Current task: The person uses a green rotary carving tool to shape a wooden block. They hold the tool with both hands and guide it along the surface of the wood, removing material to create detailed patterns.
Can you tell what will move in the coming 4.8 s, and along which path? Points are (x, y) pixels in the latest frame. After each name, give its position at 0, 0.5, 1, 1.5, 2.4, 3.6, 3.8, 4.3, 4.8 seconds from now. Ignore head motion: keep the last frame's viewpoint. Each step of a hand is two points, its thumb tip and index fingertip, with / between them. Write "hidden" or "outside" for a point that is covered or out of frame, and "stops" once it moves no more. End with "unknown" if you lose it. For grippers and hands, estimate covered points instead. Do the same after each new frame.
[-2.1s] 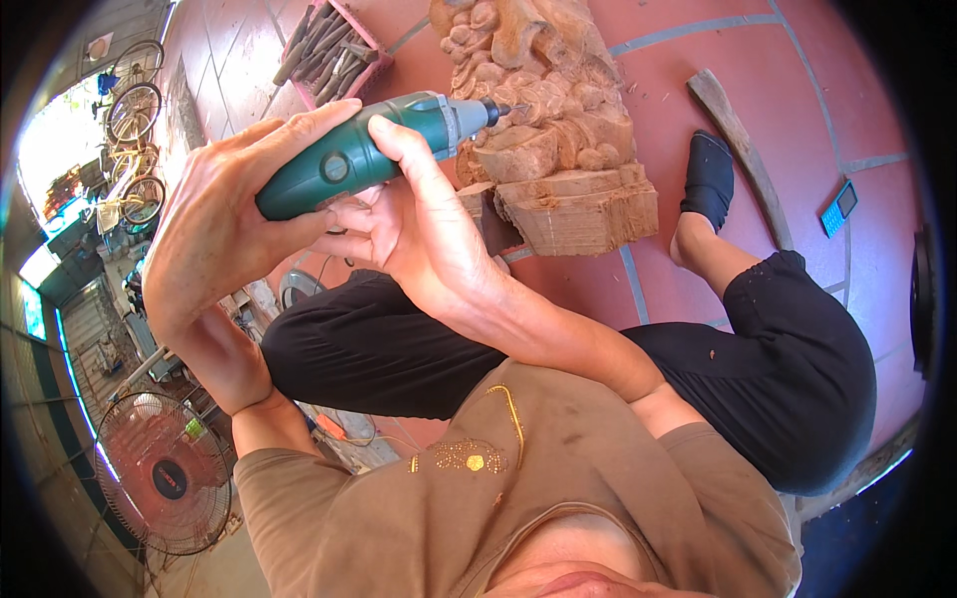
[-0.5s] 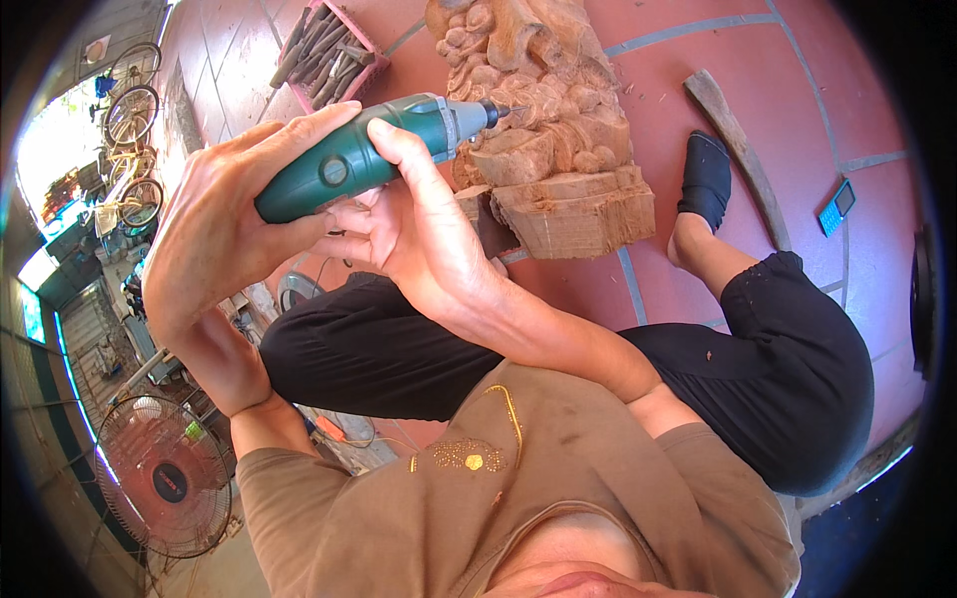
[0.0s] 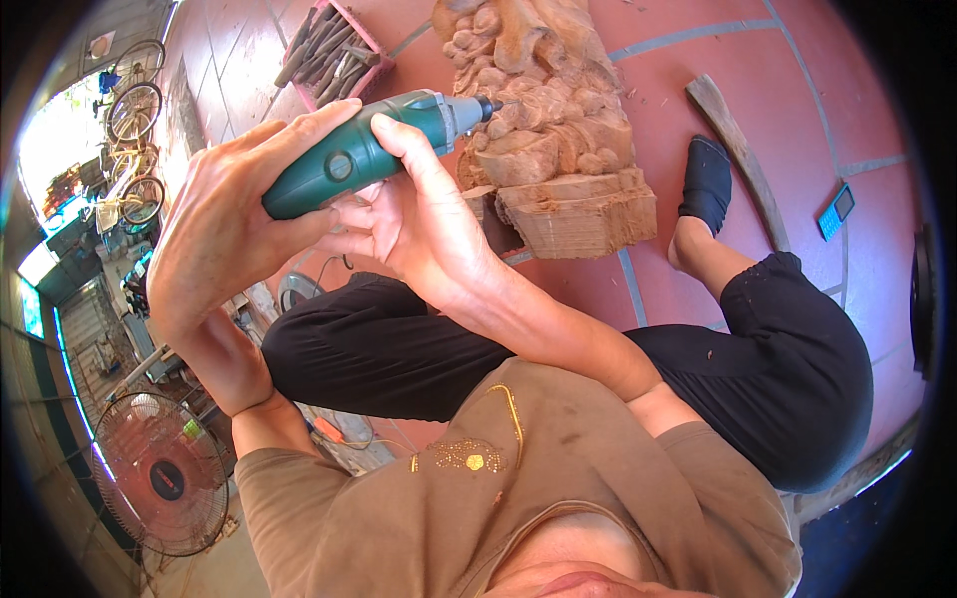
green rotary carving tool: (371, 148) (366, 156) (352, 194) (361, 195) (383, 191) (422, 163) (428, 160) (431, 160) (419, 162)
left hand: (312, 210)/(350, 104) (309, 216)/(339, 107) (307, 261)/(314, 153) (323, 265)/(314, 159) (328, 247)/(345, 149) (351, 216)/(402, 110) (350, 211)/(412, 106) (354, 208)/(415, 103) (343, 214)/(399, 112)
right hand: (389, 117)/(329, 135) (382, 121)/(334, 142) (358, 166)/(318, 184) (362, 181)/(333, 187) (378, 174)/(348, 174) (445, 125)/(380, 138) (453, 125)/(383, 136) (459, 125)/(389, 135) (441, 125)/(381, 145)

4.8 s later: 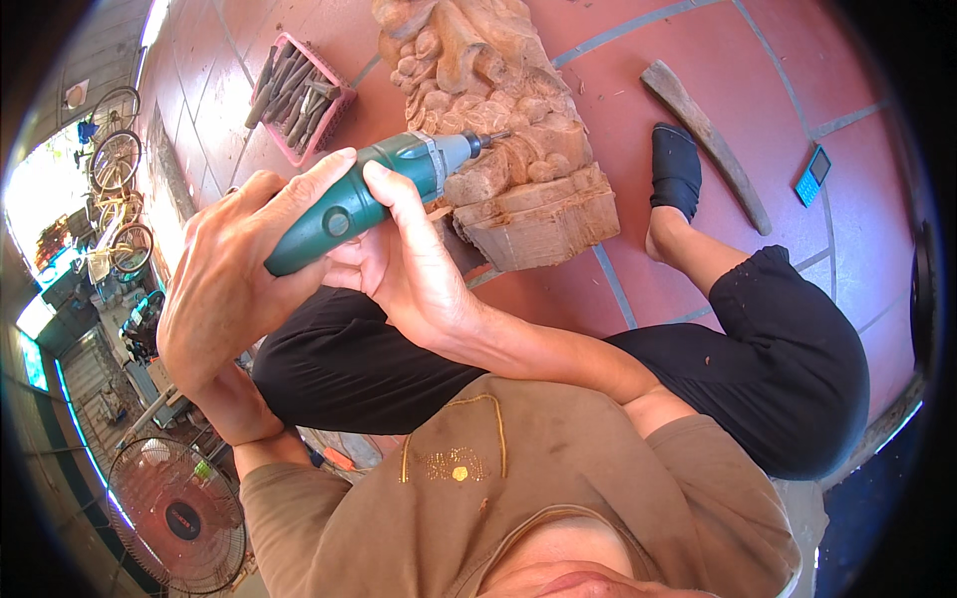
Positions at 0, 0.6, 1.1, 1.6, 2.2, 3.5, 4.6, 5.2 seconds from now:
green rotary carving tool: (369, 197) (376, 193) (366, 196) (365, 198) (374, 187) (365, 140) (382, 136) (376, 140)
left hand: (307, 254)/(343, 154) (311, 237)/(353, 148) (304, 249)/(340, 152) (299, 254)/(336, 152) (304, 248)/(348, 138) (300, 206)/(343, 87) (324, 207)/(364, 87) (322, 211)/(358, 89)
right hand: (384, 160)/(334, 186) (393, 157)/(335, 175) (379, 161)/(329, 180) (379, 155)/(322, 178) (390, 141)/(339, 165) (380, 99)/(311, 123) (401, 100)/(335, 118) (394, 102)/(329, 122)

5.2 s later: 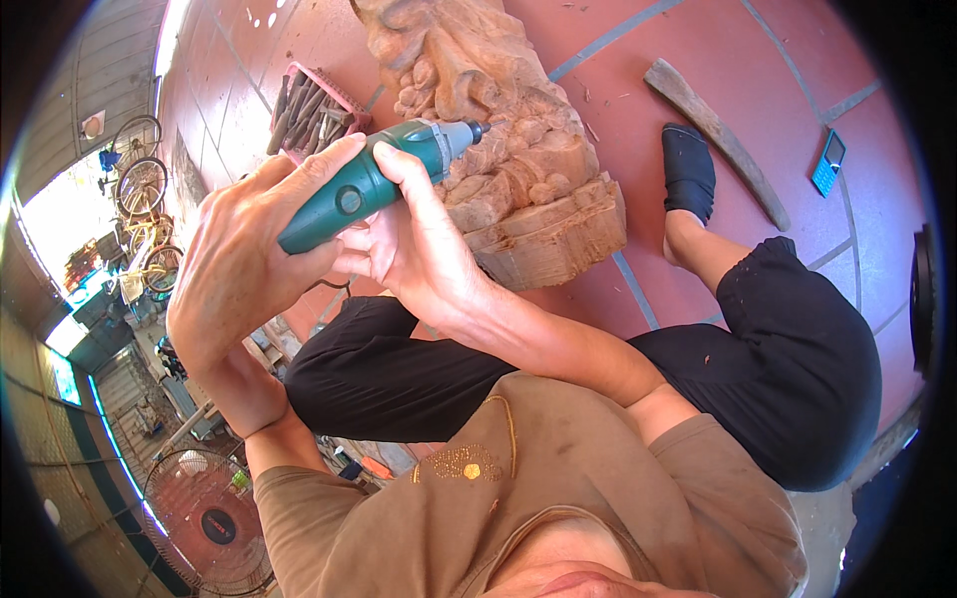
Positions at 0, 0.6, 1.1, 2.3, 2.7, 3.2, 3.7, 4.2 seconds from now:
green rotary carving tool: (378, 179) (379, 176) (377, 177) (380, 136) (386, 132) (386, 136) (388, 138) (377, 152)
left hand: (336, 248)/(355, 136) (330, 240)/(356, 136) (329, 237)/(356, 139) (359, 215)/(377, 90) (360, 204)/(389, 90) (351, 202)/(393, 98) (342, 181)/(399, 106) (315, 211)/(379, 103)
right hand: (391, 142)/(336, 164) (392, 138)/(336, 159) (391, 137)/(330, 164) (416, 91)/(327, 112) (424, 86)/(333, 112) (423, 93)/(330, 113) (428, 94)/(325, 108) (407, 110)/(316, 130)

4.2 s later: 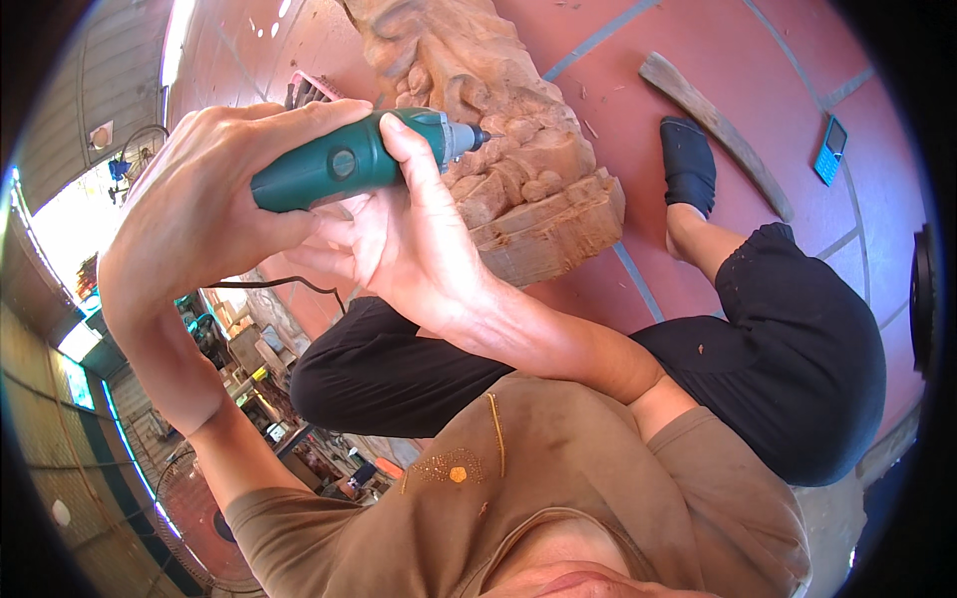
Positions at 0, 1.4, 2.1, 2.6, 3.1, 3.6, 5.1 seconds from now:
green rotary carving tool: (368, 158) (383, 145) (393, 149) (410, 145) (403, 153) (379, 177) (373, 225)
left hand: (312, 216)/(366, 113) (326, 182)/(391, 106) (350, 196)/(401, 109) (363, 194)/(413, 111) (363, 203)/(407, 108) (339, 243)/(368, 128) (338, 286)/(350, 185)
right hand: (393, 118)/(312, 140) (420, 99)/(323, 115) (426, 108)/(337, 115) (450, 102)/(366, 108) (436, 111)/(342, 114) (404, 134)/(328, 158) (382, 193)/(349, 219)

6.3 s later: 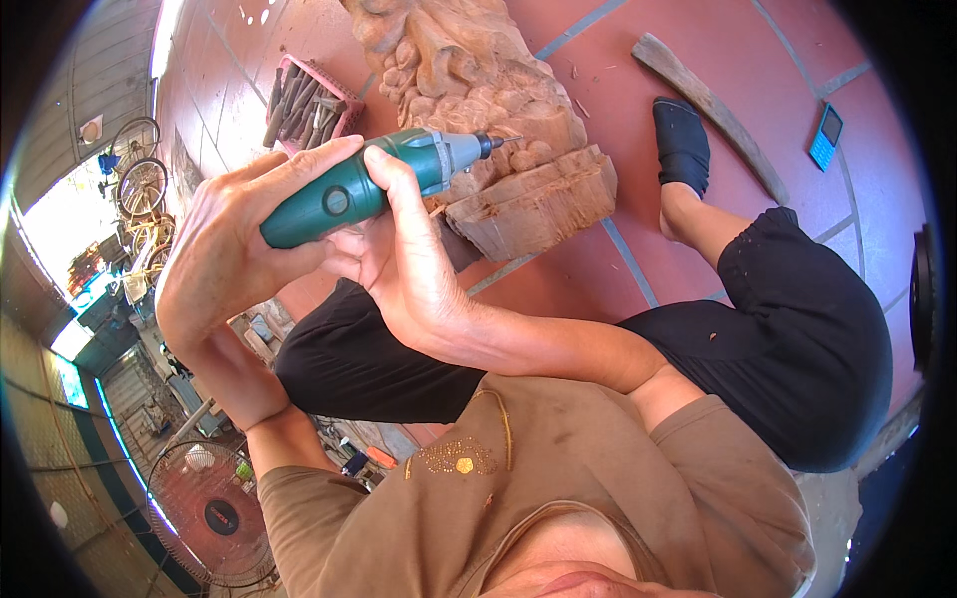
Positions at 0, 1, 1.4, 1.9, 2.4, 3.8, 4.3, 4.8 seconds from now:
green rotary carving tool: (369, 184) (383, 174) (392, 168) (382, 169) (361, 172) (349, 184) stops
left hand: (316, 245)/(353, 137) (353, 251)/(379, 121) (343, 248)/(380, 120) (345, 251)/(363, 120) (321, 249)/(346, 125) (315, 259)/(331, 141) (323, 253)/(336, 134) (324, 255)/(338, 135)
right hand: (385, 149)/(336, 169) (420, 125)/(330, 146) (421, 126)/(335, 144) (406, 130)/(325, 148) (381, 131)/(312, 159) (365, 142)/(303, 175) (371, 134)/(302, 165) (375, 141)/(307, 168)

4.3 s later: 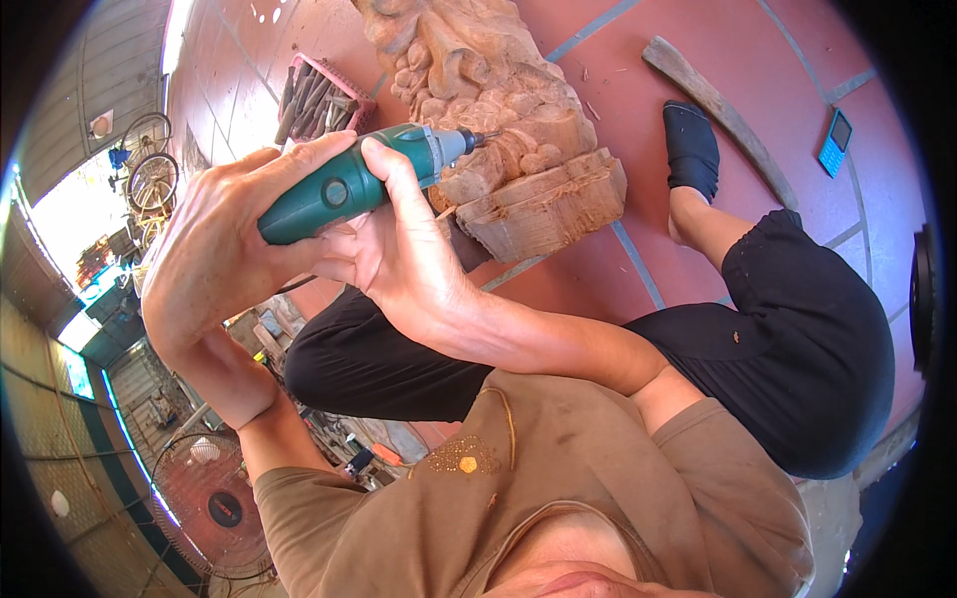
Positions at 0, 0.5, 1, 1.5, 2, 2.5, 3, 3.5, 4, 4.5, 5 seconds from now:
green rotary carving tool: (365, 179) (366, 182) (370, 188) (374, 192) (376, 199) (382, 206) (379, 207) (365, 200) (351, 189) (373, 164) (362, 171)
left hand: (334, 252)/(348, 135) (335, 254)/(349, 137) (335, 259)/(353, 140) (327, 258)/(354, 146) (330, 263)/(356, 150) (337, 273)/(360, 157) (340, 274)/(357, 161) (318, 267)/(339, 154) (294, 253)/(335, 143) (328, 237)/(358, 121) (310, 234)/(351, 122)
right hand: (382, 136)/(314, 166) (386, 143)/(319, 168) (391, 148)/(327, 169) (392, 154)/(326, 171) (392, 154)/(338, 176) (396, 168)/(351, 193) (393, 168)/(340, 189) (384, 158)/(329, 184) (375, 145)/(297, 172) (390, 127)/(309, 157) (391, 126)/(305, 156)

